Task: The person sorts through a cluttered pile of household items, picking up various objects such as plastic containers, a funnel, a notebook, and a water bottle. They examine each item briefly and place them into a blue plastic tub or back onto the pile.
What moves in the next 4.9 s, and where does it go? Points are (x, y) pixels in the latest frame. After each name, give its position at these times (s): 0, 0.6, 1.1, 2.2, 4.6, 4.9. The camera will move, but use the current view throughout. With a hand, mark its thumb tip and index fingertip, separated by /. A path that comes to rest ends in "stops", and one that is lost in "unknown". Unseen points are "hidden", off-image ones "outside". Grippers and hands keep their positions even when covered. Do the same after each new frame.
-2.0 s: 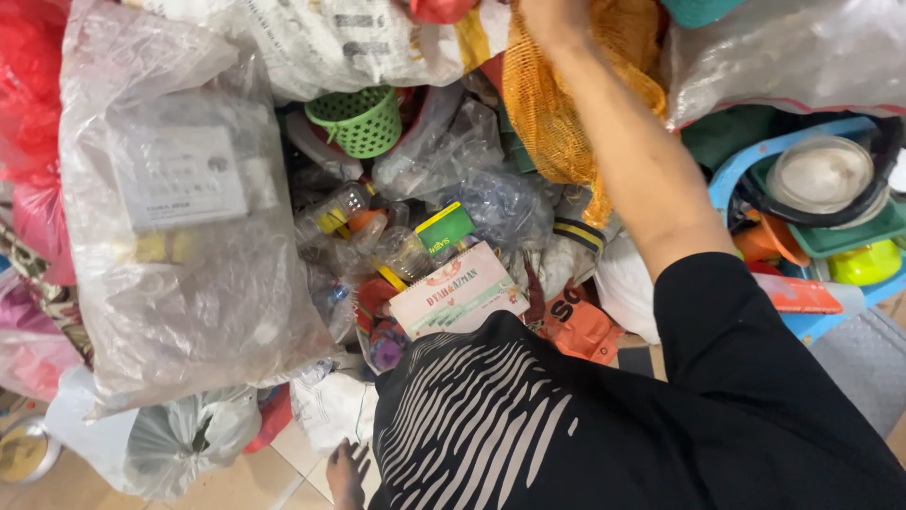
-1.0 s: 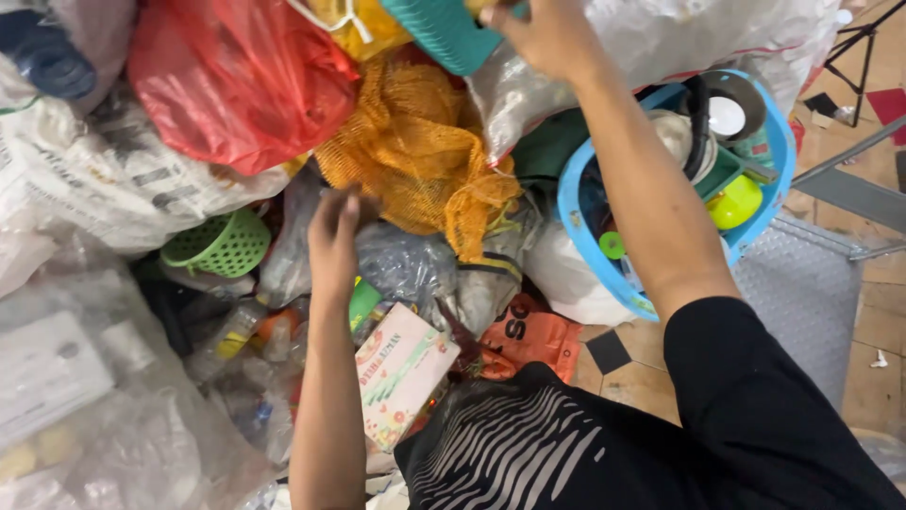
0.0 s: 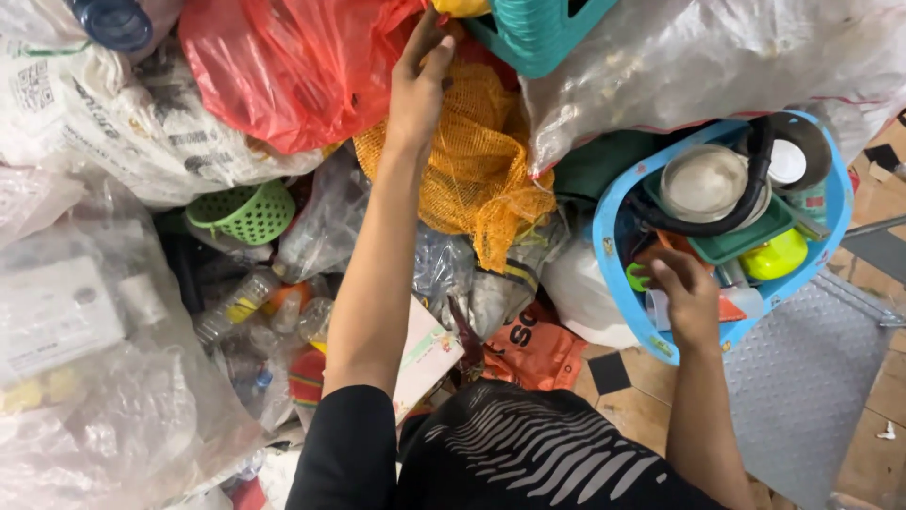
small green cap: (638, 276) (638, 276) (638, 276) (638, 276) hidden (400, 423)
clear plastic bag of colorful caps: (348, 417) (348, 417) (348, 417) (348, 417) (375, 446) (360, 452)
left hand: (444, 45)/(430, 10) (434, 321)/(440, 328) (435, 399)/(438, 398) (577, 465)/(567, 450) (394, 488)/(410, 490) (371, 484)/(372, 486)
right hand: (664, 265)/(658, 252) (600, 332)/(628, 303) (623, 352)/(650, 329) (723, 416)/(731, 385) unknown

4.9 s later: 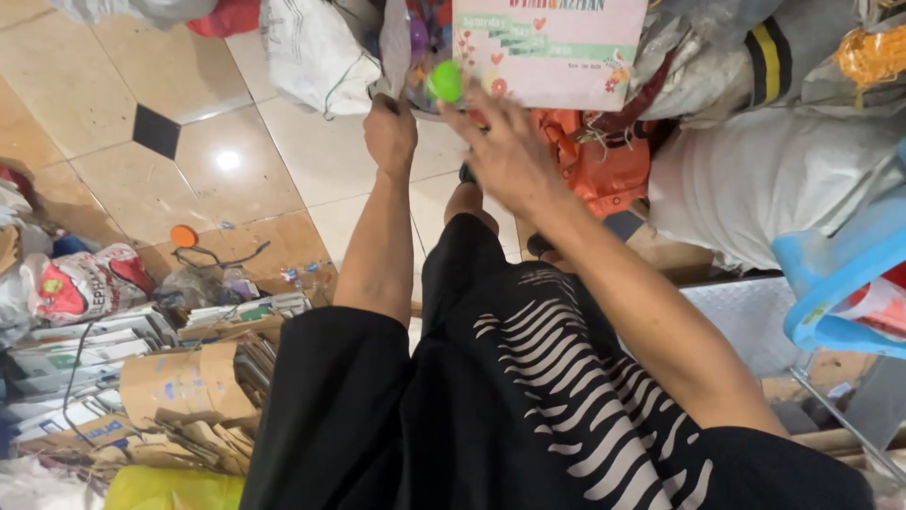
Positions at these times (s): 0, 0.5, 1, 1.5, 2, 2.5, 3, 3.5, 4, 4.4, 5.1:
translucent Yoshinoya cup: (871, 305) (871, 305) (871, 305) outside outside outside outside outside outside outside outside
small green cap: (446, 81) (390, 115) stops
round red lid: (831, 236) (831, 236) (831, 236) (831, 236) (790, 228) (723, 222) (602, 136) (408, 118) (408, 118) hidden hidden
clear plastic bag of colorful caps: (413, 54) (375, 66) (428, 108) (428, 108) (428, 108) (432, 110) (436, 111) (412, 84) (425, 97) stops
left hand: (398, 100)/(395, 105) (367, 122)/(376, 130) (856, 276)/(843, 261) outside outside (869, 343)/(854, 317) (451, 148)/(437, 139) (395, 129)/(396, 117) (681, 152)/(687, 138) outside (835, 314)/(865, 285)
right hand: (471, 151)/(449, 101) (668, 264)/(675, 241) (904, 347)/outside outside (885, 321)/outside (877, 346)/(877, 317) (675, 237)/(689, 209) (547, 172)/(573, 116) (904, 289)/outside outside outside

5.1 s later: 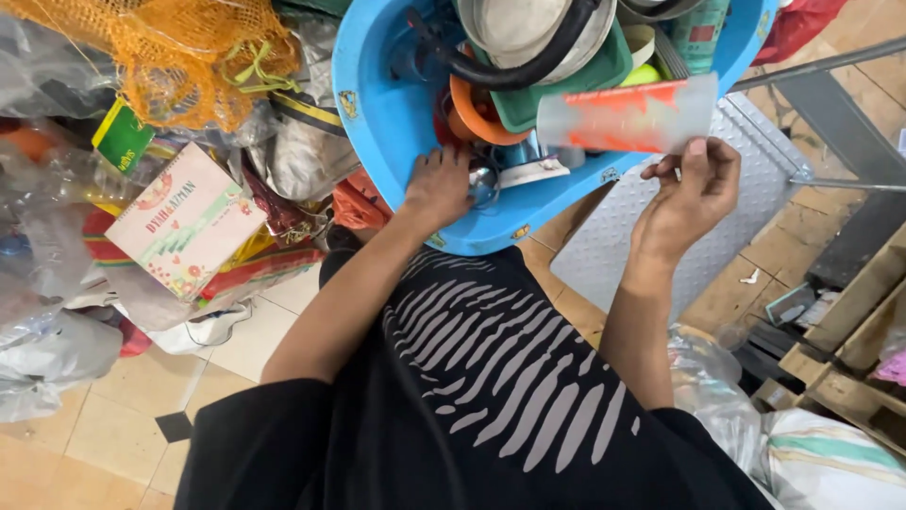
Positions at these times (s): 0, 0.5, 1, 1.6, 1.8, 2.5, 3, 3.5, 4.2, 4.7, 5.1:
translucent Yoshinoya cup: (627, 116) (629, 151) (606, 130) (447, 166) (410, 101) (391, 106) (376, 110) (284, 204) (282, 233) (201, 217) (117, 331)
orange plastic funnel: (484, 111) (491, 104) (446, 151) (268, 162) (216, 174) (375, 74) (452, 137) stops
small light blue plastic piece: hidden hidden hidden (449, 113) (449, 113) hidden hidden (438, 192) (202, 251) (239, 188) (178, 249)
left hand: (471, 196)/(464, 156) (502, 127)/(468, 66) (444, 179)/(414, 110) (206, 154)/(250, 132) (174, 187)/(213, 158) (313, 104)/(363, 113) (379, 123)/(361, 104) (258, 189)/(267, 136) (308, 264)/(225, 182) (232, 258)/(149, 185) (151, 338)/(77, 322)
right hand: (701, 146)/(697, 149) (693, 186)/(693, 185) (666, 157)/(672, 155) (473, 183)/(486, 166) (480, 150)/(481, 131) (467, 123)/(462, 100) (455, 132)/(457, 111) (458, 193)/(459, 171) (275, 272)/(270, 243) (264, 227)/(278, 206) (194, 254)/(189, 237)

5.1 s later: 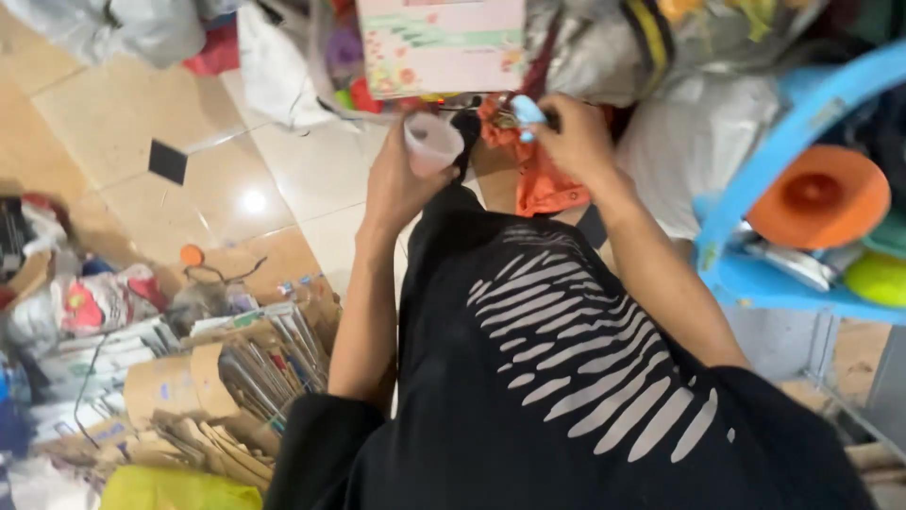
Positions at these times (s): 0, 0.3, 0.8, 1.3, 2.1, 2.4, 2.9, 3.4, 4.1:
translucent Yoshinoya cup: (432, 144) (364, 184) (406, 173) (816, 235) (792, 229) (817, 218) (822, 232) (806, 228) (785, 244)
small light blue plastic piece: (527, 115) (376, 81) hidden hidden hidden hidden hidden hidden hidden
left hand: (455, 175)/(412, 109) (398, 198)/(339, 152) (390, 128)/(391, 124) (847, 234)/(828, 194) (819, 233)/(799, 197) (844, 217)/(824, 188) (853, 237)/(831, 210) (841, 228)/(820, 192) (825, 247)/(795, 208)
right hand: (529, 129)/(537, 111) (394, 90)/(394, 64) (546, 150)/(538, 128) (754, 290)/(786, 247) outside outside outside outside outside

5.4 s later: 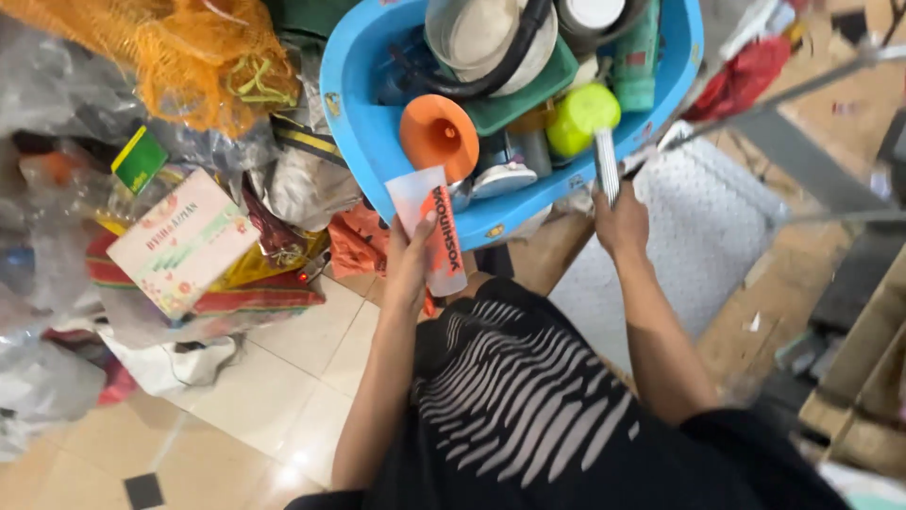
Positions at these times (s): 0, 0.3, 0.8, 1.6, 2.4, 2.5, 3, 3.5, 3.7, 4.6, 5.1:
translucent Yoshinoya cup: (429, 229) (447, 260) (503, 246) (514, 250) (467, 236) (465, 223) (462, 187) (482, 157) (488, 167) (511, 174) (468, 162)
ribbed silver metal handle: (607, 164) (683, 120) (736, 133) (701, 149) (582, 228) (575, 208) (568, 191) (674, 127) (756, 67) (681, 105) outside
left hand: (431, 213)/(419, 195) (450, 247)/(438, 231) (504, 242)/(485, 226) (510, 243)/(494, 235) (463, 221)/(441, 207) (465, 211)/(451, 197) (470, 178)/(445, 162) (499, 159)/(466, 149) (503, 160)/(472, 155) (519, 158)/(488, 157) (475, 148)/(454, 149)
right hand: (594, 191)/(613, 190) (625, 161)/(632, 156) (660, 165)/(666, 158) (624, 209)/(628, 199) (584, 255)/(602, 246) (589, 239)/(605, 234) (571, 234)/(584, 237) (618, 180)/(631, 186) (681, 147)/(680, 153) (617, 176)/(630, 171) (749, 112)/(751, 101)

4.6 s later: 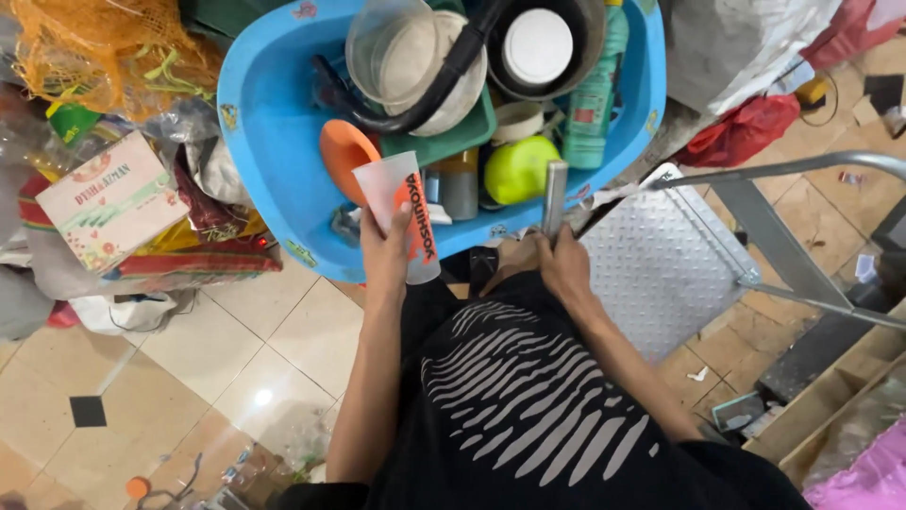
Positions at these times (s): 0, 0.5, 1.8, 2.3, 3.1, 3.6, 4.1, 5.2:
translucent Yoshinoya cup: (401, 215) (356, 194) (93, 316) (43, 432) (5, 368) outside outside outside
ribbed silver metal handle: (553, 198) (712, 263) (613, 201) (593, 181) (565, 153) (262, 199) outside (68, 195)
left hand: (404, 203)/(386, 189) (359, 183)/(350, 174) (67, 319)/(75, 302) (7, 447)/(33, 413) outside/(2, 365) outside outside outside
right hand: (538, 232)/(556, 229) (639, 216)/(651, 202) (602, 233)/(625, 235) (578, 220)/(597, 216) (557, 195)/(572, 198) unknown

